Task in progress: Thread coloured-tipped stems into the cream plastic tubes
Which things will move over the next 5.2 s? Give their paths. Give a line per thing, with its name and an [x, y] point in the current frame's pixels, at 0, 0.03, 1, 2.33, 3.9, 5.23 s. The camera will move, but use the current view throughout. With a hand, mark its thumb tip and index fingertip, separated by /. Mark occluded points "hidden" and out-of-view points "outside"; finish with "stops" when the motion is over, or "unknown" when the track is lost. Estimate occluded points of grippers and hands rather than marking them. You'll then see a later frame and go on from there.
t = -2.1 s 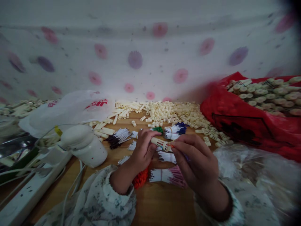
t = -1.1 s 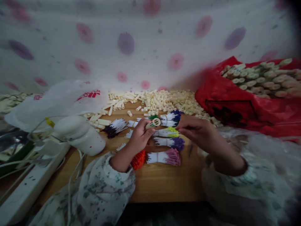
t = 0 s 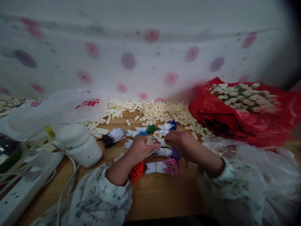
cream slotted plastic tube: [154, 137] [155, 140] [147, 142] [156, 136] hidden [151, 142]
pink-tipped stem: [155, 151] [159, 146] hidden [161, 137] hidden hidden
purple-tipped stem: hidden hidden hidden hidden [165, 147] [183, 142]
left hand: [160, 143]/[156, 148] [160, 144]/[157, 149] [156, 135]/[154, 139] [156, 139]/[154, 137] unknown

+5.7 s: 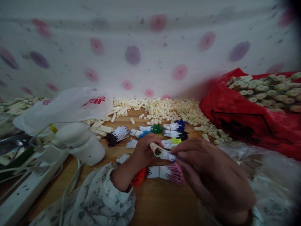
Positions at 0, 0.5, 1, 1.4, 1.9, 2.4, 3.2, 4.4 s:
cream slotted plastic tube: [156, 149] [161, 143] [163, 143] [162, 139] [169, 155] [166, 144] [142, 129] [157, 147]
purple-tipped stem: [172, 154] [167, 145] [167, 144] [165, 140] hidden hidden hidden hidden
yellow-tipped stem: hidden hidden hidden hidden [175, 144] [180, 143] [158, 142] [196, 155]
left hand: [162, 145]/[161, 152] [163, 148]/[164, 140] [161, 144]/[160, 139] [160, 142]/[158, 139] [160, 151]/[166, 152] [159, 146]/[163, 147] [157, 135]/[154, 136] [162, 152]/[162, 151]
right hand: [180, 161]/[174, 160] [174, 148]/[168, 146] [173, 143]/[171, 144] [174, 142]/[169, 142] [184, 145]/[182, 146] [191, 145]/[189, 148] [166, 151]/[167, 149] [207, 162]/[203, 168]

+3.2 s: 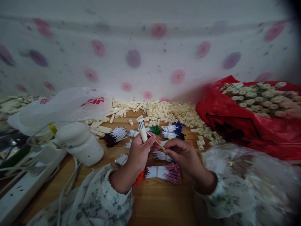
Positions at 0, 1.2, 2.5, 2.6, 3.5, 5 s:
cream slotted plastic tube: [142, 130] [157, 147] [162, 150] [161, 150] [160, 146] [156, 141]
yellow-tipped stem: [157, 142] [193, 152] [179, 154] [177, 152] [166, 147] hidden
left hand: [157, 136]/[153, 136] [162, 151]/[161, 151] [161, 154]/[162, 152] [160, 153]/[162, 149] [159, 150]/[159, 145] [161, 144]/[153, 149]
right hand: [165, 151]/[165, 150] [203, 157]/[199, 163] [186, 158]/[182, 159] [186, 157]/[183, 158] [174, 146]/[172, 149] [207, 158]/[200, 158]

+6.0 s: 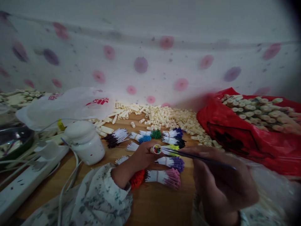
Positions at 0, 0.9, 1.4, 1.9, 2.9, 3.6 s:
metal tweezers: [198, 158] [190, 155] [194, 158] [192, 165] [189, 171] [189, 171]
left hand: [166, 153]/[157, 157] [166, 151]/[159, 155] [169, 155]/[165, 155] [167, 151]/[161, 155] [165, 151]/[162, 154] unknown
right hand: [191, 161]/[197, 155] [185, 160]/[188, 151] [186, 162]/[189, 154] [207, 162]/[204, 160] [181, 146]/[181, 147] [183, 142]/[178, 142]

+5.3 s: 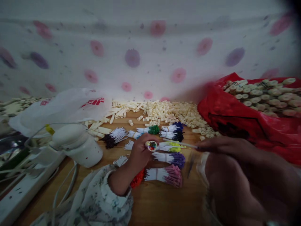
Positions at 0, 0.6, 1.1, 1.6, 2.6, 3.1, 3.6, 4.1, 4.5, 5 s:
cream slotted plastic tube: [151, 146] [153, 151] [154, 149] [158, 145] [156, 141] [151, 142] [149, 142] [149, 141] [149, 141] [145, 139]
black-tipped stem: [183, 144] [174, 161] [166, 152] [164, 147] [159, 142] hidden hidden hidden hidden hidden
left hand: [157, 142]/[157, 145] [160, 144]/[158, 151] [157, 143]/[157, 146] [159, 149]/[158, 139] [154, 146]/[153, 138] [151, 147]/[155, 148] [158, 144]/[155, 148] [159, 143]/[154, 148] [158, 141]/[153, 147] [155, 139]/[154, 143]
right hand: [206, 154]/[202, 149] [184, 169]/[176, 168] [177, 160]/[173, 155] [170, 150]/[167, 150] [170, 150]/[163, 145] [194, 122]/[191, 120] [180, 128]/[178, 129] [186, 127]/[183, 128] [186, 127]/[186, 128] [180, 130]/[180, 126]

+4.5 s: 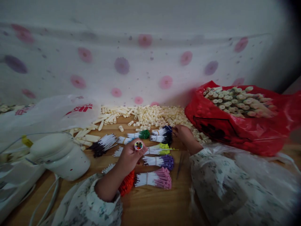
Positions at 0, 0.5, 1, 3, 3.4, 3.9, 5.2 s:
cream slotted plastic tube: [138, 146] [135, 144] [133, 141] [139, 151] [141, 150] [146, 149] [148, 147]
dark-blue-tipped stem: [168, 129] [168, 124] [143, 141] hidden [160, 159] [152, 151] [151, 148]
left hand: [147, 146]/[143, 152] [145, 144]/[144, 148] [145, 143]/[143, 144] [146, 145]/[147, 149] [145, 146]/[146, 148] [147, 152]/[146, 139] [145, 150]/[143, 141]
right hand: [175, 130]/[175, 131] [169, 133]/[169, 129] [149, 154]/[147, 148] unknown

